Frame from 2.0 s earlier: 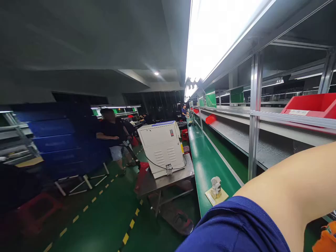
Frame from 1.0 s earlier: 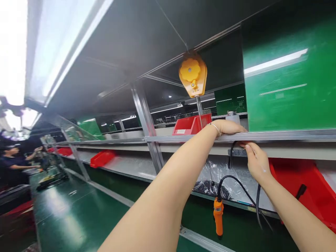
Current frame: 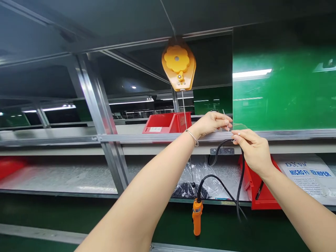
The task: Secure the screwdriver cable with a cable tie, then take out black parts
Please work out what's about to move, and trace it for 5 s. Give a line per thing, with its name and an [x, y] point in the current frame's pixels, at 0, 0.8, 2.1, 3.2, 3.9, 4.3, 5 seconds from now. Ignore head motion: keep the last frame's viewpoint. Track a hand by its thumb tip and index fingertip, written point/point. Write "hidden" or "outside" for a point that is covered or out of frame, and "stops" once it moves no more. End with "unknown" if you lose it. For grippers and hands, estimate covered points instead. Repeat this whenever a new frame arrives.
white cable tie: [229, 126] [230, 130] [229, 133] [226, 134] [227, 130] stops
left hand: [232, 123]/[231, 125] [231, 127]/[232, 127] [228, 128]/[228, 133] [230, 129]/[227, 133] [229, 129]/[228, 130] [227, 131]/[229, 131] [227, 131]/[229, 131]
right hand: [234, 136]/[231, 132] [229, 126]/[233, 126] [231, 130]/[230, 129] [230, 128]/[228, 131] [235, 120]/[233, 121] [236, 121]/[235, 121] unknown

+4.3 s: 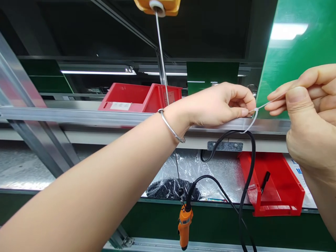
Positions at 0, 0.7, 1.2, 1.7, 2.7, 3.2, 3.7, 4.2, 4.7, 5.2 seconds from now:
white cable tie: [257, 111] [250, 112] [256, 113] [255, 114] [234, 113] [261, 91] [263, 101] [264, 110] [261, 112] [260, 113]
black screwdriver cable: [247, 183] [247, 183] [247, 183] [247, 183] [245, 200] [252, 181] stops
left hand: [250, 115]/[255, 115] [249, 115]/[254, 115] [254, 115]/[255, 113] [247, 109]/[249, 112] [236, 110]/[235, 113] [264, 109]/[250, 103] [270, 103]/[255, 116] [282, 106]/[238, 116] [277, 109]/[241, 118] [263, 110]/[250, 117]

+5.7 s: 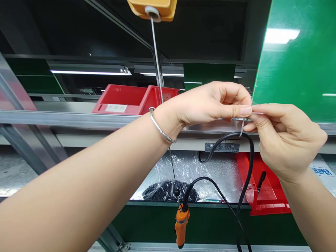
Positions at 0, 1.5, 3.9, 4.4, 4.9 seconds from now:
white cable tie: [244, 119] [249, 112] hidden hidden hidden
left hand: [256, 115]/[247, 114] [224, 154]/[230, 142] unknown
right hand: [252, 115]/[249, 111] [249, 207]/[258, 197] unknown

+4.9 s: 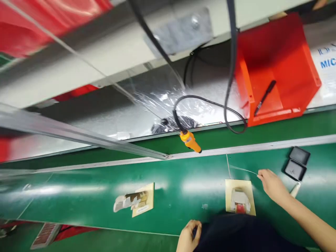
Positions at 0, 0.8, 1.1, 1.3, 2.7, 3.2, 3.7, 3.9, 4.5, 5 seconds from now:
clear plastic bag of black parts: [168, 113] [168, 113] [168, 113] [168, 113] hidden hidden [320, 219] [303, 209] [301, 196] [288, 196]
left hand: [202, 220]/[203, 230] [198, 214]/[202, 216] [194, 208]/[199, 208] [182, 196]/[186, 194] unknown
right hand: [259, 171]/[259, 173] [238, 116]/[236, 117] [241, 120]/[237, 119] [243, 120]/[243, 121] outside [320, 225]/[295, 183] [299, 201]/[297, 204] [297, 196]/[288, 193] [306, 154]/[294, 154] [280, 160]/[274, 168]

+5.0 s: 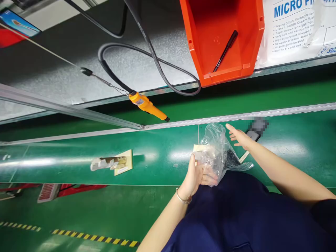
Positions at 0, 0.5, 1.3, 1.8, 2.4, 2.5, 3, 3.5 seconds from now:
clear plastic bag of black parts: [220, 154] [219, 153] [231, 151] [233, 157] [233, 159] [232, 159] [235, 160] [241, 155]
left hand: [196, 158]/[213, 176] [207, 150]/[206, 159] [223, 166]/[220, 173] [214, 163]/[213, 174] [228, 157]/[227, 162] [229, 157]/[227, 163] [227, 156]/[225, 164] [227, 155]/[224, 164]
right hand: [227, 128]/[227, 136] [235, 144]/[232, 148] [232, 163]/[230, 167] unknown

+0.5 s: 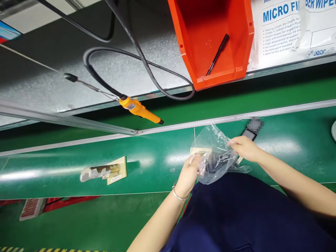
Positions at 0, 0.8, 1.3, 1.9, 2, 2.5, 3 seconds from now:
clear plastic bag of black parts: [216, 156] [229, 153] [231, 157] [232, 159] [232, 159] [234, 161] [240, 156]
left hand: [204, 155]/[203, 163] [221, 170]/[218, 178] [212, 167]/[211, 178] [226, 160]/[225, 165] [227, 160]/[225, 166] [225, 159]/[222, 168] [225, 158]/[222, 168]
right hand: [232, 146]/[229, 150] [230, 167]/[227, 170] unknown

